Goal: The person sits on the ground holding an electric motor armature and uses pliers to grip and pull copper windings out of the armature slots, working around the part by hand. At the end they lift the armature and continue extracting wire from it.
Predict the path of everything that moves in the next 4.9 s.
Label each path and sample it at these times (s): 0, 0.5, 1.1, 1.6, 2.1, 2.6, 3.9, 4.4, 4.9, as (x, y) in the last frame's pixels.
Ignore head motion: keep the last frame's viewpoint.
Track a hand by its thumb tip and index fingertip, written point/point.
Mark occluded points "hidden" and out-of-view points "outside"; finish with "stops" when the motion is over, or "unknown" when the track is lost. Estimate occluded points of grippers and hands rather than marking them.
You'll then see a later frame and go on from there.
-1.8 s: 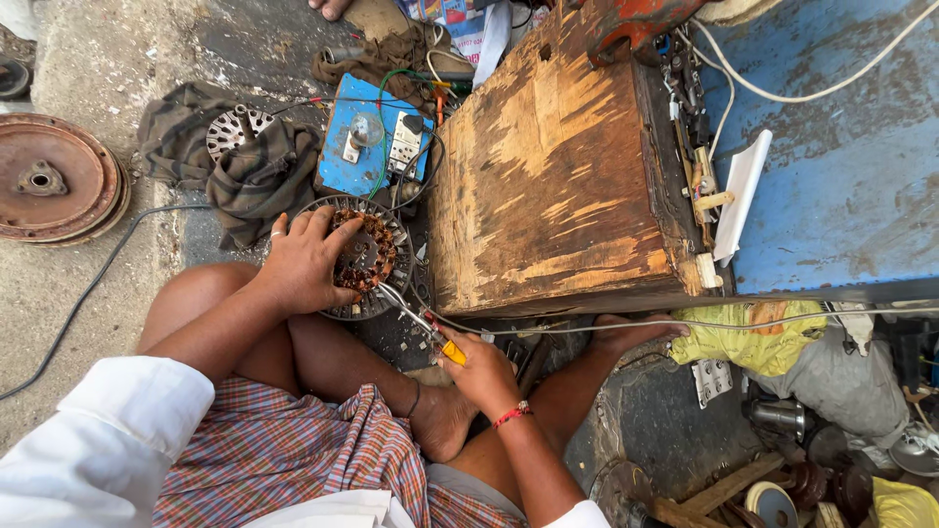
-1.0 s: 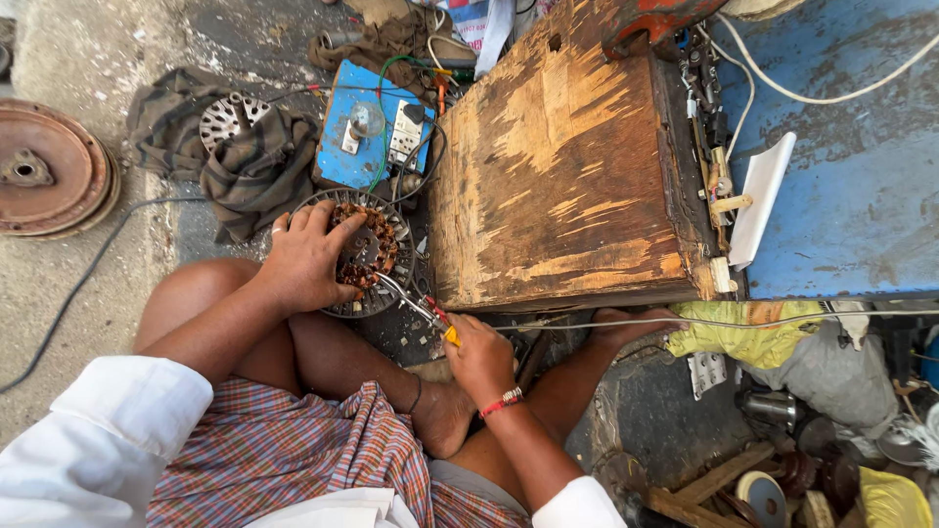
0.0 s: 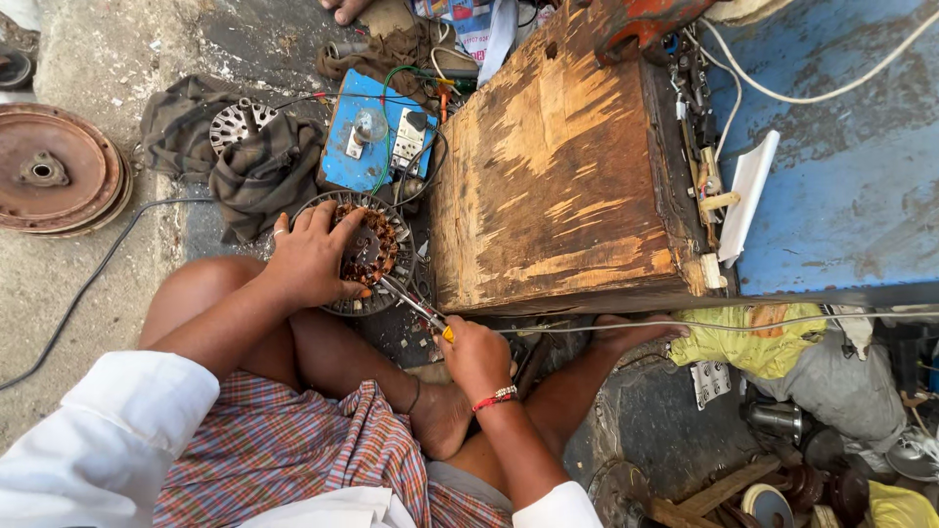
left hand: (361, 299)/(359, 209) (367, 295)/(378, 214) (366, 286)/(374, 208) (370, 287)/(378, 213) (357, 283)/(371, 209) (360, 285)/(373, 210) (364, 287)/(370, 212) (361, 290)/(370, 211) (367, 293)/(379, 219)
right hand: (437, 339)/(448, 326) (441, 329)/(463, 321) (415, 327)/(437, 325) (420, 323)/(442, 322) (435, 338)/(436, 324) (438, 326)/(466, 322) (445, 350)/(443, 335) (445, 333)/(461, 313) (447, 331)/(471, 316)

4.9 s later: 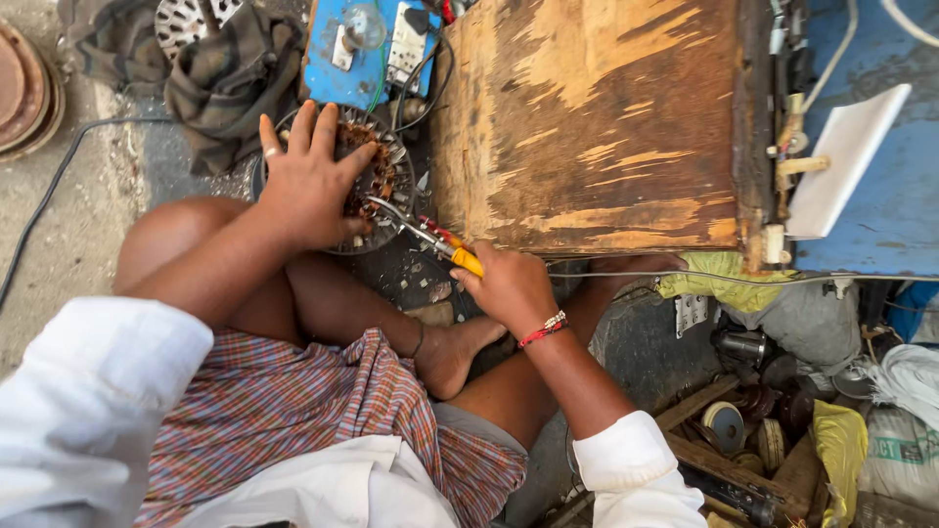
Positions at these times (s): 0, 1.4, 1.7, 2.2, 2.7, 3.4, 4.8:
pliers with yellow and red handles: (437, 242) (434, 238) (435, 232) (444, 238) (433, 198) (430, 251) (436, 206)
left hand: (363, 231)/(376, 146) (427, 257)/(416, 238) (361, 131)/(347, 93) (367, 234)/(372, 124) (370, 234)/(374, 135) (361, 228)/(363, 129) (362, 230)/(367, 132)
right hand: (452, 274)/(476, 258) (449, 285)/(465, 254) (448, 276)/(456, 241) (466, 273)/(480, 254) (485, 193)/(491, 193) (433, 272)/(452, 259) (493, 212)/(490, 206)

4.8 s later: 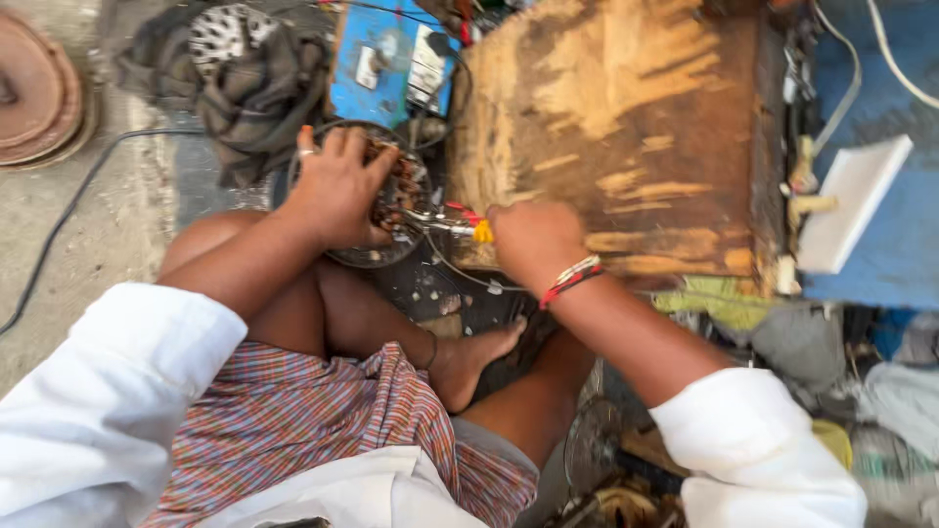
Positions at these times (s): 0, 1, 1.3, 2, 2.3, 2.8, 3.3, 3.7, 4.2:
pliers with yellow and red handles: (456, 224) (426, 262) (417, 262) (451, 212) (404, 172) (427, 257) (419, 263) (452, 243) (429, 177)
right hand: (512, 233)/(509, 226) (417, 275)/(432, 268) (404, 272)/(418, 266) (499, 218)/(503, 218) (424, 143)/(440, 135) (419, 273)/(441, 269) (410, 282)/(424, 279) (468, 270)/(488, 264) (472, 152)/(475, 157)

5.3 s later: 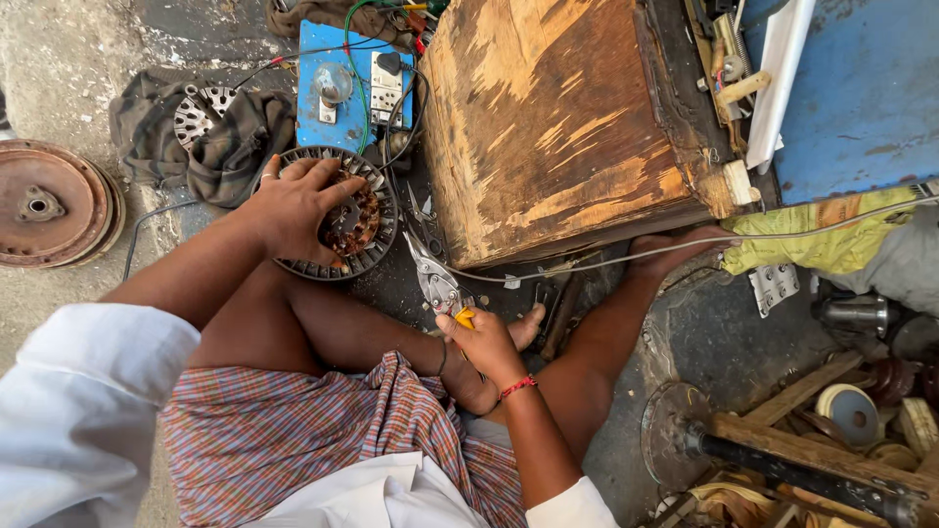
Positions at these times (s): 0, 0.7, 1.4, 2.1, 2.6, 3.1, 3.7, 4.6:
pliers with yellow and red handles: (440, 287) (421, 271) (433, 259) (423, 269) (428, 268) (412, 276) (405, 285) (434, 281)
left hand: (331, 268)/(362, 179) (356, 266)/(340, 175) (371, 262)/(355, 175) (370, 262)/(358, 170) (365, 262)/(347, 166) (385, 279)/(397, 277) (388, 273)/(413, 274) (367, 261)/(350, 164)
right hand: (440, 318)/(451, 332) (426, 308)/(427, 294) (449, 291)/(457, 277) (418, 296)/(439, 296) (428, 298)/(438, 297) (414, 307)/(419, 291) (425, 333)/(448, 319) (450, 318)/(446, 317)

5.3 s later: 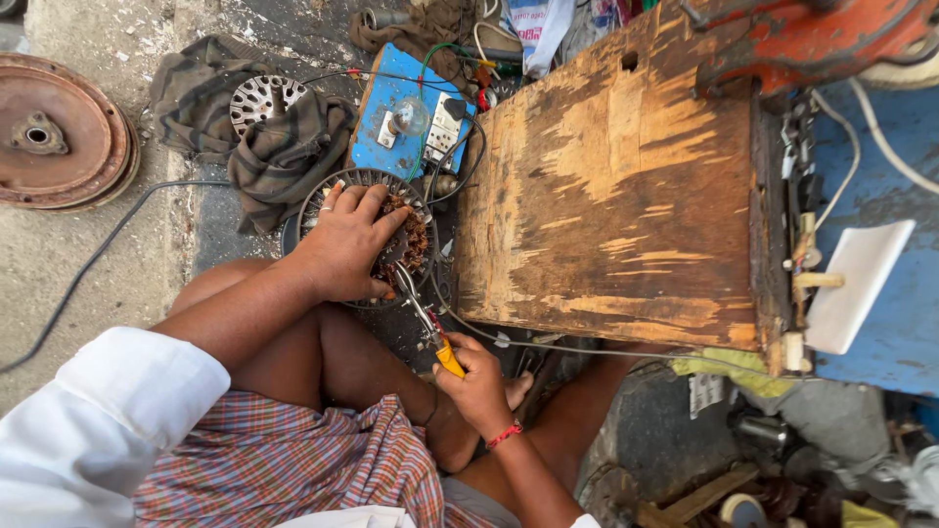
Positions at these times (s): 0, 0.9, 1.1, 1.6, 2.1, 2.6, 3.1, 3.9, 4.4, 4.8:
pliers with yellow and red handles: (431, 326) (421, 320) (422, 320) (448, 319) (452, 290) (434, 310) (424, 324) (422, 318) (427, 323) (442, 323)
right hand: (437, 369)/(444, 365) (425, 368)/(409, 361) (425, 368)/(425, 370) (461, 369)/(477, 361) (473, 336)/(493, 317) (443, 356)/(460, 340) (431, 361)/(445, 361) (430, 364)/(437, 355) (435, 357)/(444, 364) (450, 359)/(474, 363)

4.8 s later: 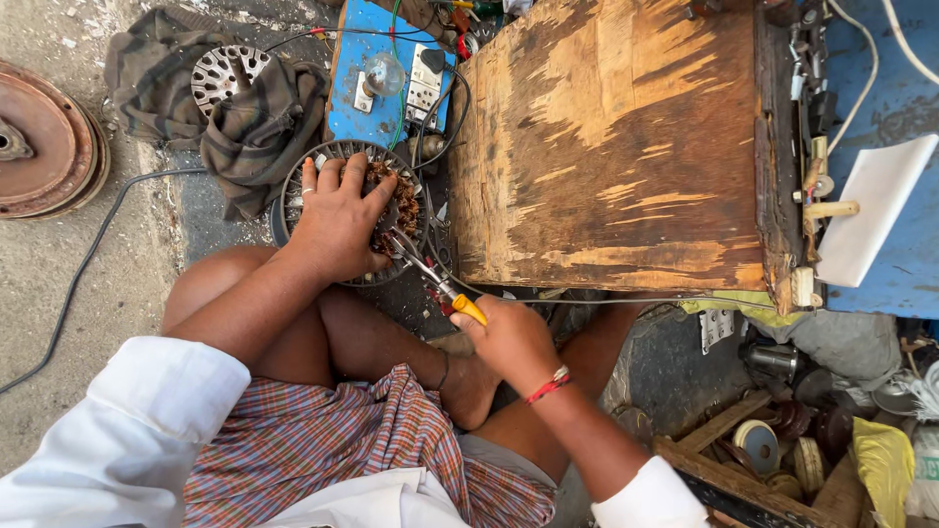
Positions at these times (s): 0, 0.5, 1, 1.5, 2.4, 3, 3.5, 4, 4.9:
pliers with yellow and red handles: (443, 286) (456, 253) (449, 265) (437, 270) (445, 265) (447, 278) (459, 268) (464, 257) (467, 236)
left hand: (381, 266)/(392, 177) (391, 256)/(394, 169) (388, 252)/(392, 164) (380, 255)/(387, 166) (381, 156)/(370, 131) (382, 168)/(377, 157) (391, 172)/(380, 160) (413, 256)/(386, 145) (412, 244)/(384, 144)
right hand: (454, 320)/(478, 322) (488, 283)/(523, 275) (465, 296)/(491, 293) (445, 308)/(465, 303) (469, 306)/(466, 293) (454, 313)/(468, 308) (472, 297)/(507, 298) (476, 285)/(504, 285) (493, 274)/(530, 261)

